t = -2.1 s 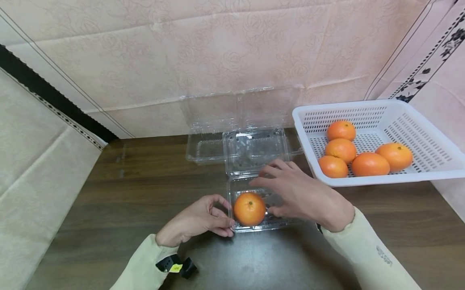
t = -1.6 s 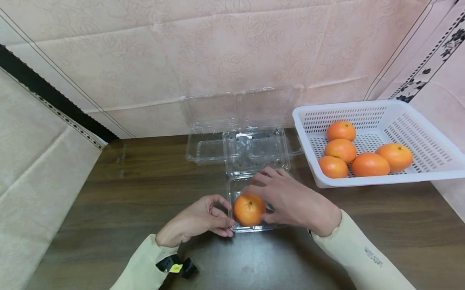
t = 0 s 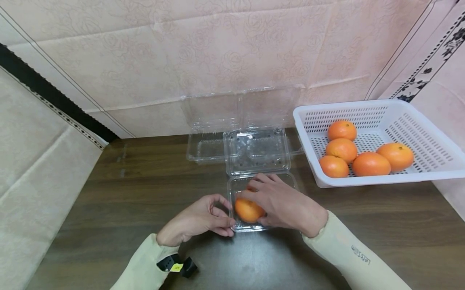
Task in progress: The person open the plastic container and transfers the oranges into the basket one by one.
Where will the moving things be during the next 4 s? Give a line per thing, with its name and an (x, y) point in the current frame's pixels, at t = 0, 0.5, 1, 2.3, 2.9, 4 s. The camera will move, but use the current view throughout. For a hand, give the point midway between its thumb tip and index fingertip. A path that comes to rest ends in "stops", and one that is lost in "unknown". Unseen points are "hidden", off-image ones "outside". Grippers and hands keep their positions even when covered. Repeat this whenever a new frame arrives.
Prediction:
orange: (250, 208) (252, 206) (258, 200) (266, 193) (269, 189) (280, 182)
right hand: (248, 210) (249, 209) (254, 202) (261, 195) (265, 193) (276, 184)

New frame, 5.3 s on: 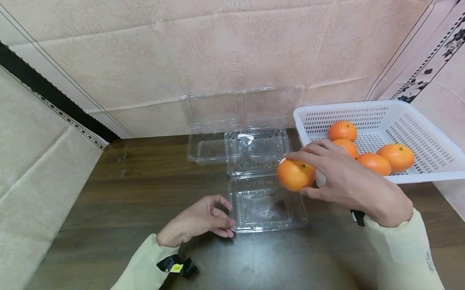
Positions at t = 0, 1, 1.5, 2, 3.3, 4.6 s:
orange: (296, 173) (311, 165) (317, 162) (326, 160) (338, 160) (339, 161)
right hand: (294, 174) (308, 167) (309, 166) (323, 161) (334, 160) (331, 159)

